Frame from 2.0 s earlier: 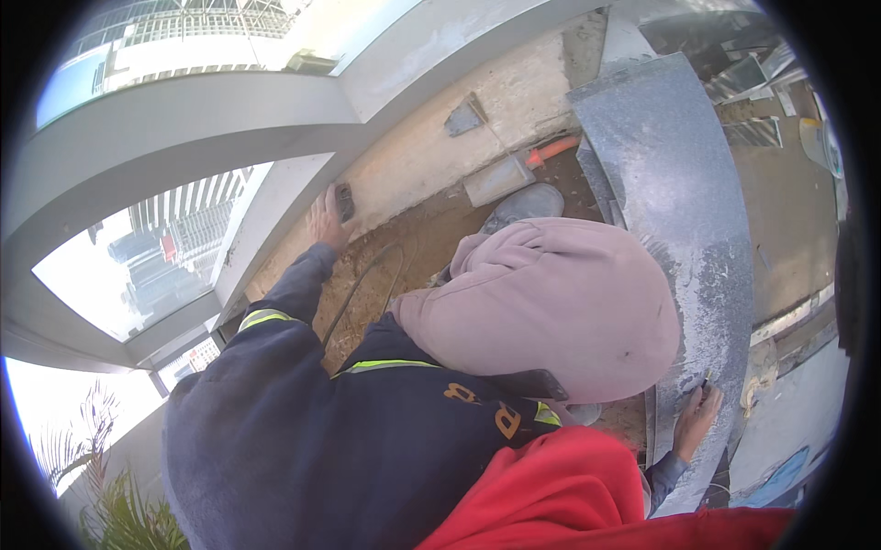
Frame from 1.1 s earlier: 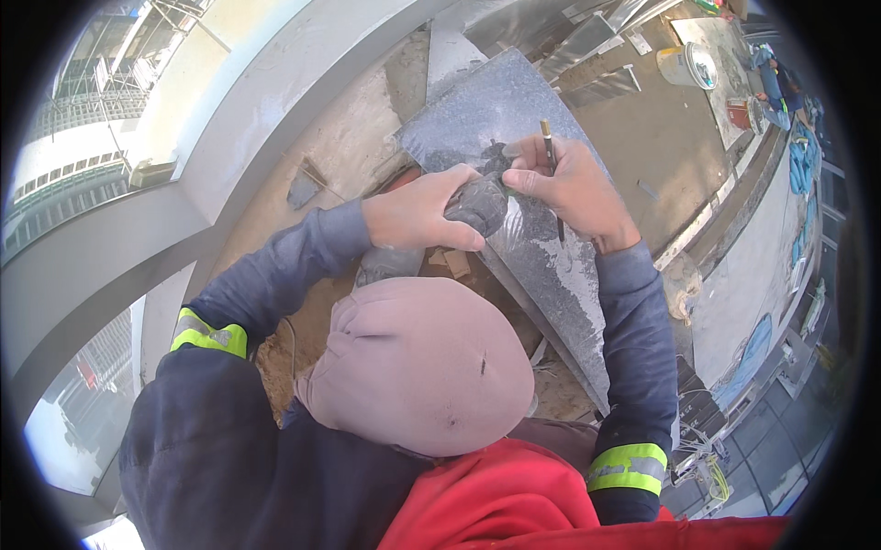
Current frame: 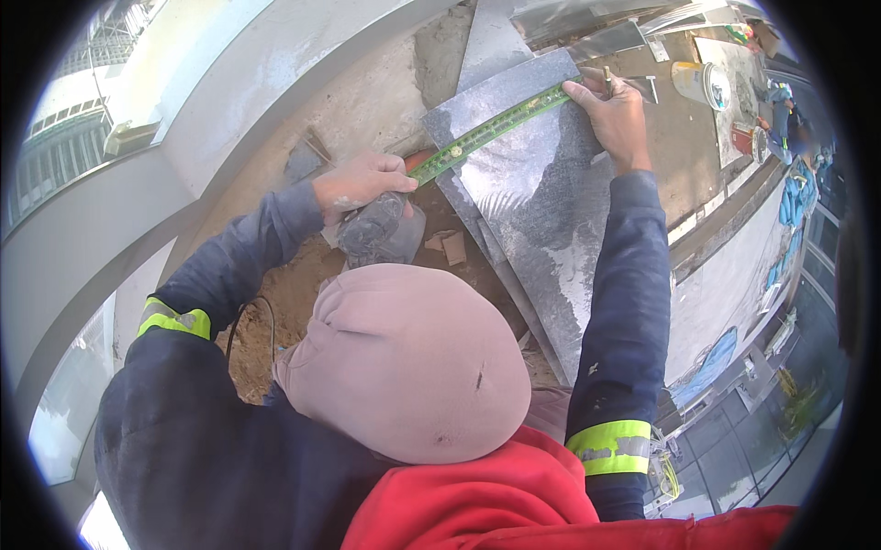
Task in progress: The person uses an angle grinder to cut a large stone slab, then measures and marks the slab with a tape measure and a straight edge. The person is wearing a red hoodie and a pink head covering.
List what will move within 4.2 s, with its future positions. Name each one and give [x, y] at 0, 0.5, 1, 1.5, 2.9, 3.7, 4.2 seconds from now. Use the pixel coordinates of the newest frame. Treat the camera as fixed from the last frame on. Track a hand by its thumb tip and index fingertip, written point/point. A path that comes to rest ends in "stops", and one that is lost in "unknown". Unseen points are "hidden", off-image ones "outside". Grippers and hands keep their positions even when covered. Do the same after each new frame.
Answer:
tape measure with grey case and green blade: [372, 225] [403, 208] [459, 248] [522, 311] [544, 366] [523, 335] [532, 334]
black pencil with gold end: [607, 87] [708, 192] [591, 236] [542, 258] [556, 323] [552, 332] [572, 339]
left hand: [413, 179]/[410, 192] [436, 172]/[434, 193] [493, 191]/[502, 212] [513, 229]/[505, 230] [501, 224]/[507, 218] [522, 259]/[533, 261] [531, 271]/[533, 271]
right hand: [563, 85]/[576, 73] [667, 169]/[674, 159] [554, 225]/[556, 202] [522, 268]/[513, 270] [550, 321]/[551, 324] [548, 322]/[541, 324] [551, 323]/[550, 319]

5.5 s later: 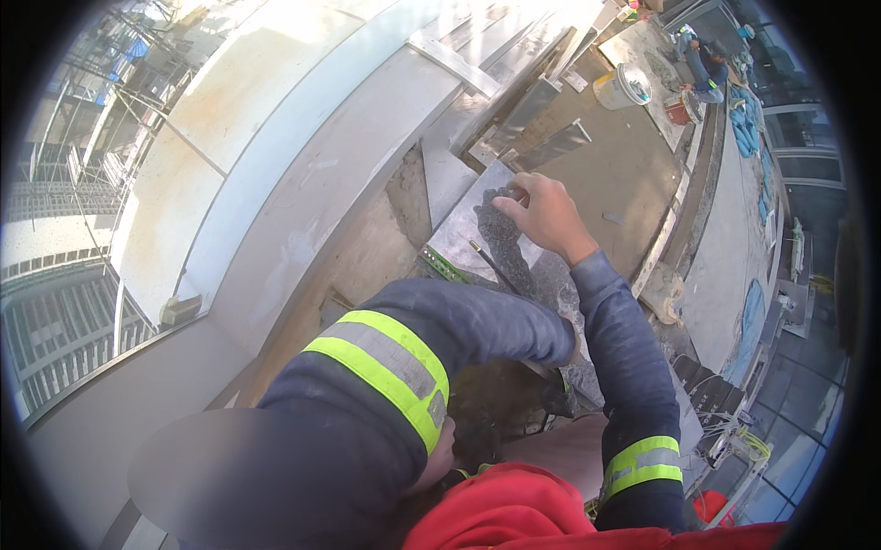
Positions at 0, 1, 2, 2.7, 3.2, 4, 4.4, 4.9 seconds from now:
tape measure with grey case and green blade: [562, 396] [559, 399] [544, 387] [501, 352] [519, 372] [530, 398] [500, 357] [511, 358]
L-shaped metal try square: hidden hidden [694, 258] [648, 523] [632, 530] [657, 386] [556, 407] [522, 369]
left hand: [547, 365]/[557, 363] [553, 370]/[557, 370] [518, 336]/[514, 333] [495, 317]/[497, 310] [507, 329]/[512, 323] [508, 335]/[506, 332] [508, 332]/[507, 325] [520, 329]/[522, 322]
right hand: [498, 205]/[511, 190] [609, 60]/[598, 53] [717, 246]/[711, 237] [642, 542]/[636, 545] [633, 537]/[630, 535] [649, 415]/[640, 414] [521, 421]/[545, 415] [493, 347]/[501, 365]

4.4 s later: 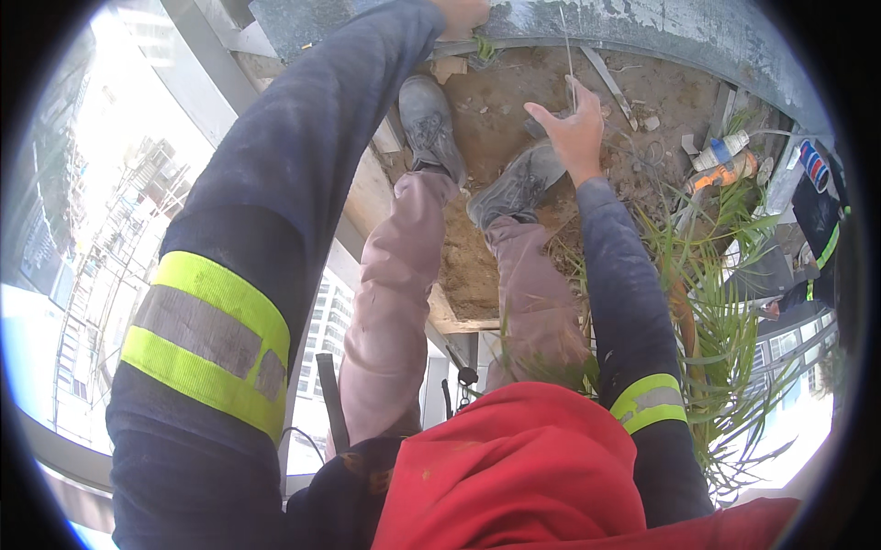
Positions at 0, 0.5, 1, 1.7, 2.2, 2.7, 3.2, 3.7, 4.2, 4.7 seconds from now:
tape measure with grey case and green blade: [485, 52] [483, 50] [474, 93] [463, 215] [493, 163] [285, 147] [288, 130] [278, 116] [284, 126] [286, 116]
L-shaped metal try square: [570, 69] [515, 48] [517, 58] [567, 166] [590, 163] [478, 83] [446, 6] [469, 3] outside outside
left hand: [464, 29]/[463, 22] [457, 23]/[457, 14] [473, 45]/[476, 38] [442, 195]/[474, 184] [513, 183]/[513, 179] [290, 113]/[294, 108] [297, 93]/[296, 94] [288, 74]/[280, 85] [292, 82]/[285, 92] [295, 80]/[285, 91]
right hand: [532, 105]/[568, 83] [456, 55]/[497, 57] [491, 84]/[500, 73] [515, 187]/[490, 177] [526, 161]/[519, 150] [459, 124]/[462, 118] [439, 43]/[463, 21] [455, 50]/[469, 38] [455, 19]/[455, 11] [442, 11]/[459, 7]

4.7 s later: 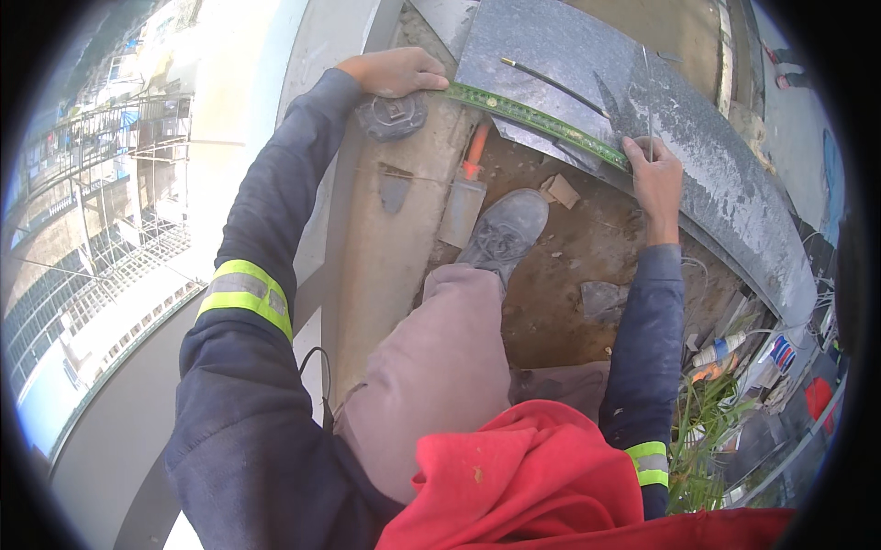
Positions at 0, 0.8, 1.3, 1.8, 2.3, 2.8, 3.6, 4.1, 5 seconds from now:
tape measure with grey case and green blade: [392, 113] [392, 111] [393, 112] [398, 112] [394, 110] [394, 109] [380, 109] [381, 111] [372, 104]
L-shaped metal try square: [648, 110] [579, 95] [579, 92] [635, 110] [618, 222] [617, 219] [602, 190] [603, 180] [608, 177]
left hand: [444, 85]/[417, 87] [445, 84]/[430, 94] [446, 85]/[433, 94] [444, 88]/[432, 97] [443, 88]/[432, 96] [442, 91]/[428, 96] [434, 85]/[423, 93] stops
right hand: [626, 138]/[629, 145] [588, 132]/[599, 133] [585, 129]/[598, 129] [639, 155]/[643, 142] [615, 262]/[628, 225] [612, 270]/[626, 222] [591, 261]/[608, 212] [597, 258]/[610, 206] [583, 250]/[600, 205]

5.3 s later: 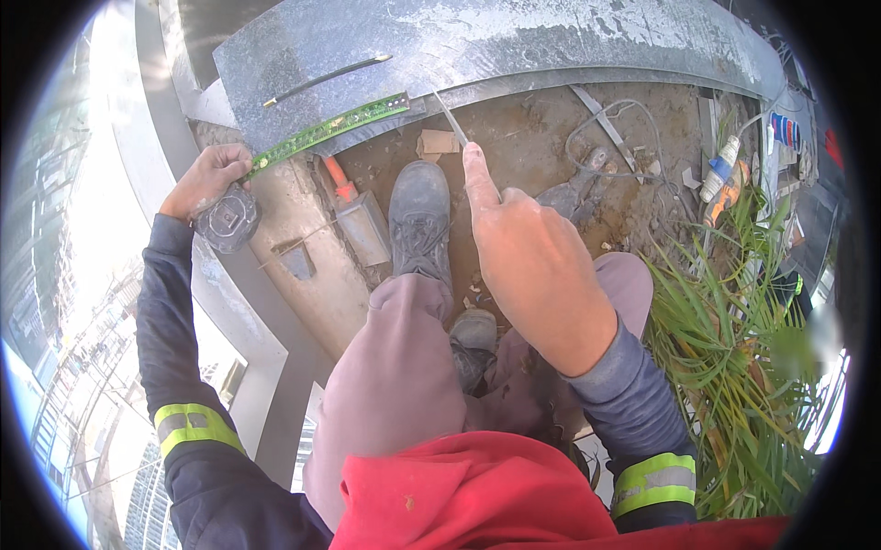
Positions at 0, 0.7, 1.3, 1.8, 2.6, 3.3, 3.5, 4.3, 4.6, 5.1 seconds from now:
tape measure with grey case and green blade: [229, 219] [227, 219] [227, 217] [225, 218] [220, 228] [395, 263] [382, 266] [356, 274] [358, 270] [349, 265]
L-shaped metal try square: [453, 122] [421, 115] [435, 112] [443, 201] [522, 151] [566, 103] [570, 97] [498, 153] [596, 110] [625, 110]
left hand: [249, 163]/[247, 175] [248, 165]/[245, 177] [248, 166]/[247, 178] [247, 168]/[246, 179] [216, 165]/[228, 169] [408, 197]/[421, 205] [389, 195]/[403, 200] [353, 215]/[366, 219] [359, 211]/[371, 215] [290, 207]/[324, 205]
right hand: [492, 226]/[486, 155] [457, 204]/[453, 141] [486, 202]/[465, 136] [473, 230]/[456, 183] [545, 221]/[544, 154] [580, 171]/[571, 146] [573, 174]/[555, 165] [549, 216]/[552, 192] [597, 195]/[608, 173] [609, 177]/[608, 161]

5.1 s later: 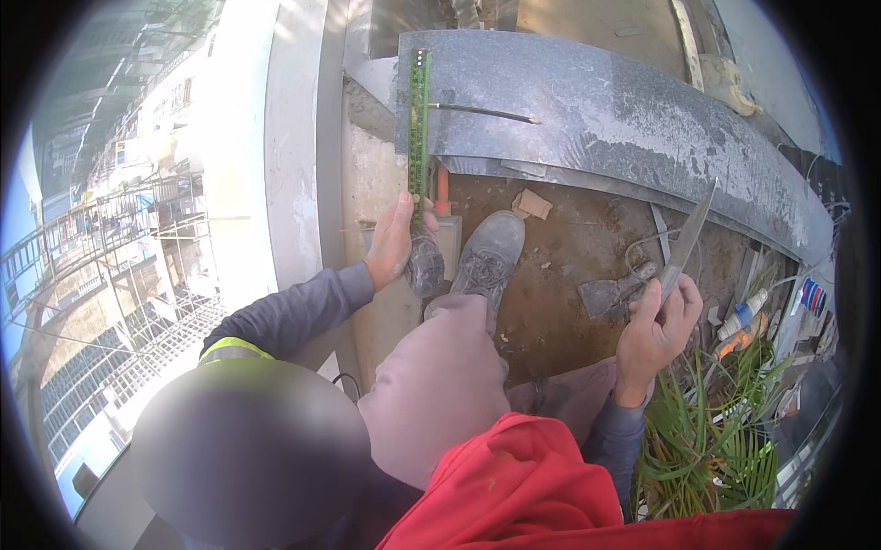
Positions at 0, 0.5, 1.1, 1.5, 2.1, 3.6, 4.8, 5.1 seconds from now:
tape measure with grey case and green blade: [425, 267] [313, 92] [295, 97] stops
L-shaped metal try square: [687, 241] [679, 262] [563, 249] [567, 276] [566, 302] [561, 321] [569, 324] [567, 325]
left hand: [404, 194]/[427, 208] [328, 17]/[325, 22] [557, 213]/[574, 205] [564, 267]/[578, 260] [567, 295]/[570, 277] [553, 311]/[567, 312] [571, 312]/[569, 302] [569, 309]/[572, 303]
right hand: [657, 284]/[661, 273] [649, 298]/[641, 296] [583, 289]/[584, 249] [590, 297]/[578, 269] [592, 318]/[578, 293] [573, 340]/[572, 322] [588, 339]/[577, 318] [589, 343]/[576, 319]

